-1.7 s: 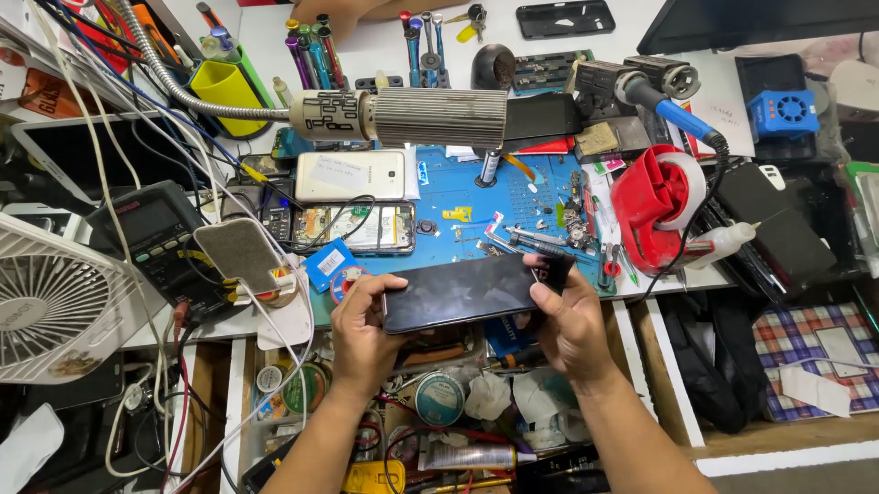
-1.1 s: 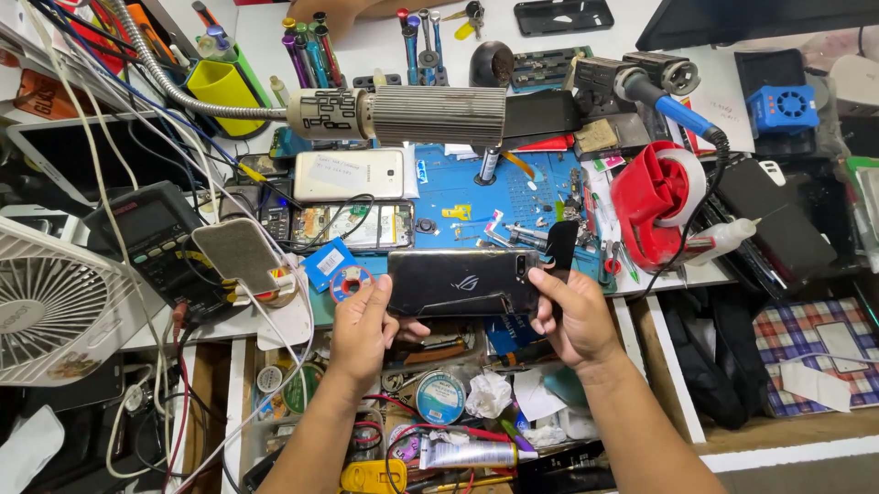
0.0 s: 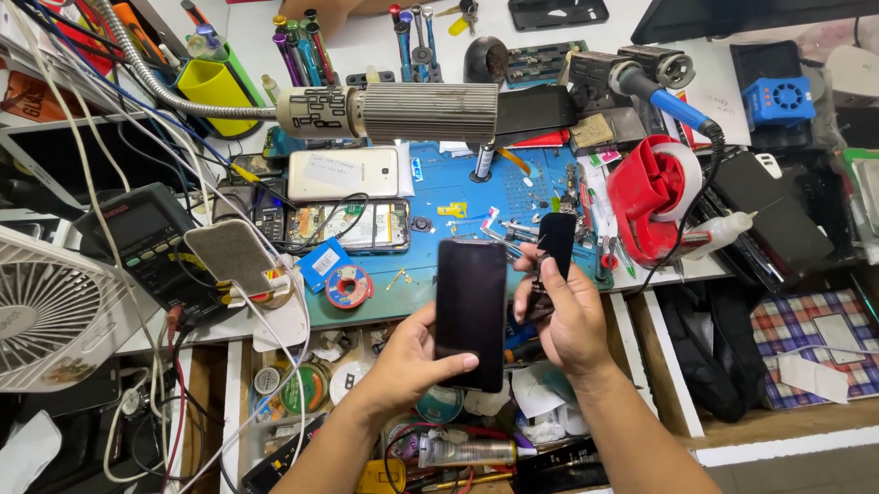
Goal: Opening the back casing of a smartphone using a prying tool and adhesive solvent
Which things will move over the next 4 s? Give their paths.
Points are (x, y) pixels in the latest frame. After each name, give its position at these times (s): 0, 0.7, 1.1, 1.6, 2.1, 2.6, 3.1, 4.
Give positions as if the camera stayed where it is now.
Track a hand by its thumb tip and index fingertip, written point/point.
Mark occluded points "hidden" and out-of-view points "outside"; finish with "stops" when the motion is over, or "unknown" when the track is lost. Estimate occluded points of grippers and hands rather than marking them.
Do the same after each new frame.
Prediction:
black smartphone: (470, 314) (369, 270) (399, 275) (391, 280) (392, 281) (393, 279) (395, 277) (403, 279)
thin black plastic prying strip: (552, 255) (566, 288) (577, 278) (573, 286) (545, 255) (540, 253) (538, 258) (530, 284)
left hand: (479, 360)/(474, 302) (356, 277)/(409, 249) (405, 270)/(423, 252) (421, 289)/(416, 251) (424, 294)/(419, 256) (427, 293)/(422, 255) (431, 295)/(425, 255) (439, 292)/(447, 279)
right hand: (549, 263)/(522, 250) (578, 282)/(549, 226) (547, 264)/(532, 243) (501, 301)/(499, 298) (483, 302)/(484, 290) (483, 303)/(483, 286) (481, 307)/(481, 291) (471, 311)/(472, 299)

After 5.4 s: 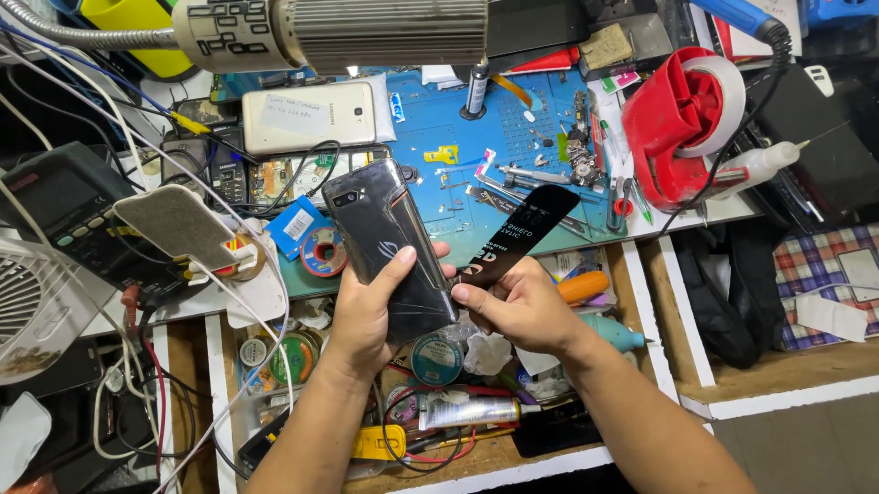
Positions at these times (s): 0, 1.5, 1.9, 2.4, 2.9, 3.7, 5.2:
black smartphone: (389, 250) (375, 250) (366, 246) (374, 251) (372, 249) (377, 248) (394, 242)
thin black plastic prying strip: (519, 235) (530, 244) (535, 238) (565, 249) (546, 240) (533, 283) (520, 249)
left hand: (415, 252)/(414, 235) (388, 242)/(389, 227) (376, 236)/(380, 220) (399, 253)/(396, 228) (397, 250)/(392, 227) (399, 248)/(392, 234) (415, 248)/(385, 218)
right hand: (456, 289)/(452, 306) (452, 290)/(480, 337) (461, 276)/(473, 320) (472, 278)/(461, 294) (462, 285)/(452, 296) (459, 283)/(468, 317) (452, 270)/(474, 314)

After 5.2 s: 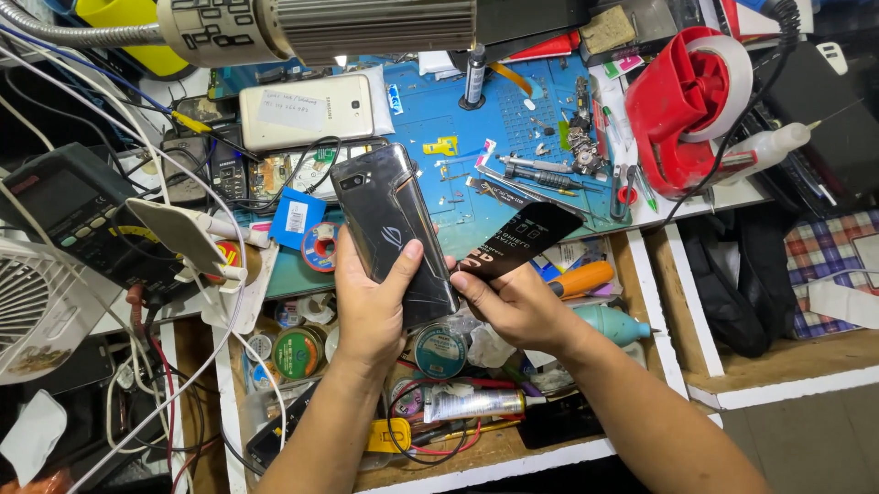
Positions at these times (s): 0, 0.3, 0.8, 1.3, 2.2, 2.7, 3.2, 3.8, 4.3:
black smartphone: (393, 236) (394, 235) (395, 236) (393, 238) (393, 242) (390, 241) (387, 241) (378, 243) (369, 234)
thin black plastic prying strip: (519, 240) (517, 246) (507, 261) (512, 250) (516, 249) (511, 252) (507, 254) (502, 260) (515, 234)
left hand: (414, 241)/(383, 212) (415, 240)/(387, 210) (420, 241)/(388, 210) (413, 239)/(387, 214) (417, 241)/(391, 216) (410, 236)/(388, 219) (400, 237)/(378, 218) (387, 237)/(366, 218) (385, 231)/(359, 212)
right hand: (450, 263)/(473, 307) (449, 265)/(470, 308) (450, 265)/(461, 307) (449, 270)/(470, 315) (447, 283)/(462, 324) (446, 286)/(459, 326) (443, 280)/(454, 323) (439, 271)/(453, 323) (457, 271)/(464, 323)

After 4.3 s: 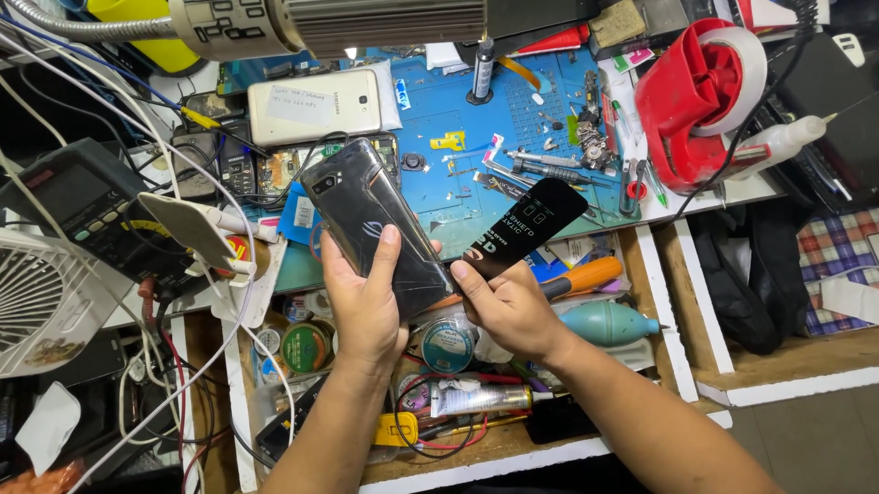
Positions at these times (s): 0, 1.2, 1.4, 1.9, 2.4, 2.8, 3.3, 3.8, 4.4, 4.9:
black smartphone: (376, 229) (456, 284) (458, 282) (464, 282) (467, 288) (467, 289) (466, 295) (469, 303) (470, 299) (463, 303)
thin black plastic prying strip: (522, 229) (608, 224) (598, 213) (600, 208) (606, 197) (606, 206) (599, 216) (588, 193) (568, 169) (563, 205)
left hand: (392, 227)/(366, 207) (460, 257)/(449, 236) (466, 260)/(452, 244) (479, 265)/(454, 255) (493, 274)/(466, 256) (489, 275)/(461, 257) (497, 282)/(469, 261) (499, 290)/(472, 263) (492, 278)/(467, 267) (481, 273)/(454, 262)
right hand: (464, 266)/(470, 318) (509, 236)/(504, 231) (502, 244)/(502, 235) (511, 243)/(511, 232) (507, 235)/(505, 235) (505, 239)/(505, 243) (513, 244)/(507, 247) (511, 242)/(503, 255) (515, 232)/(505, 244) (504, 239)/(491, 249)

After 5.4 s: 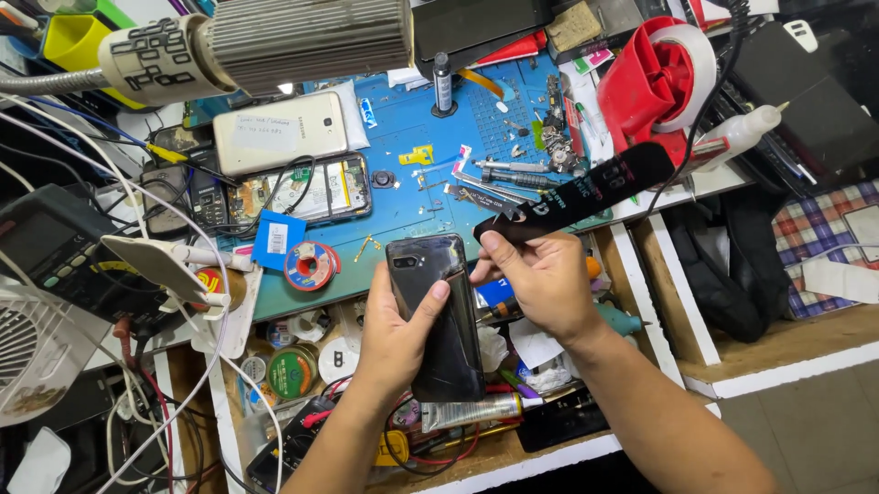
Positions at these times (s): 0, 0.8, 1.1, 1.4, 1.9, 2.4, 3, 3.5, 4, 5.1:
black smartphone: (437, 316) (438, 307) (437, 309) (432, 311) (428, 312) (431, 316) (437, 319) (435, 322) (433, 325) (444, 342)
thin black plastic prying strip: (577, 196) (546, 195) (545, 186) (545, 190) (530, 183) (528, 178) (536, 181) (531, 181) (523, 183) (485, 189)
left hand: (447, 275)/(430, 265) (451, 280)/(421, 269) (460, 289)/(422, 274) (455, 285)/(420, 270) (459, 289)/(421, 274) (462, 293)/(425, 273) (442, 273)/(428, 275) (458, 285)/(433, 275) (454, 286)/(429, 278) (461, 303)/(411, 234)
right hand: (481, 232)/(473, 254) (477, 248)/(471, 255) (479, 248)/(474, 259) (479, 251)/(471, 262) (472, 252)/(467, 267) (473, 249)/(469, 268) (477, 251)/(469, 278) (479, 252)/(472, 281) (478, 252)/(471, 281) (477, 250)/(483, 287)

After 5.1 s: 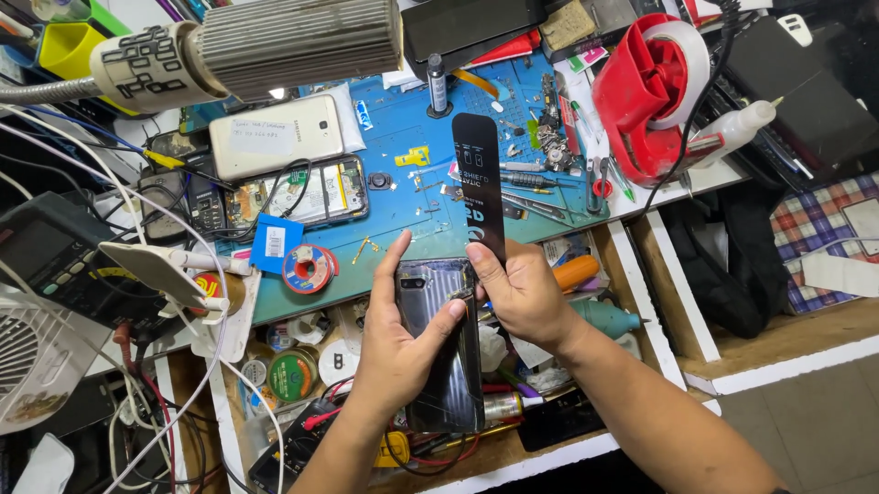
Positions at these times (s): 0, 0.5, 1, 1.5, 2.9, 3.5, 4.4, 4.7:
black smartphone: (441, 343) (440, 348) (437, 347) (437, 350) (428, 361) (431, 351) (416, 360) (408, 352)
thin black plastic prying strip: (479, 189) (463, 200) (462, 200) (462, 200) (439, 211) (478, 193) (518, 224) (475, 309)
left hand: (457, 304)/(407, 235) (454, 305)/(411, 235) (451, 302)/(407, 234) (451, 302)/(409, 236) (459, 329)/(430, 248) (454, 307)/(415, 237) (458, 339)/(425, 281) (456, 320)/(411, 281)
right hand: (472, 251)/(479, 288) (466, 253)/(476, 294) (465, 256)/(474, 294) (464, 257)/(474, 300) (459, 262)/(480, 309) (470, 251)/(469, 291) (463, 298)/(482, 321) (444, 287)/(464, 333)

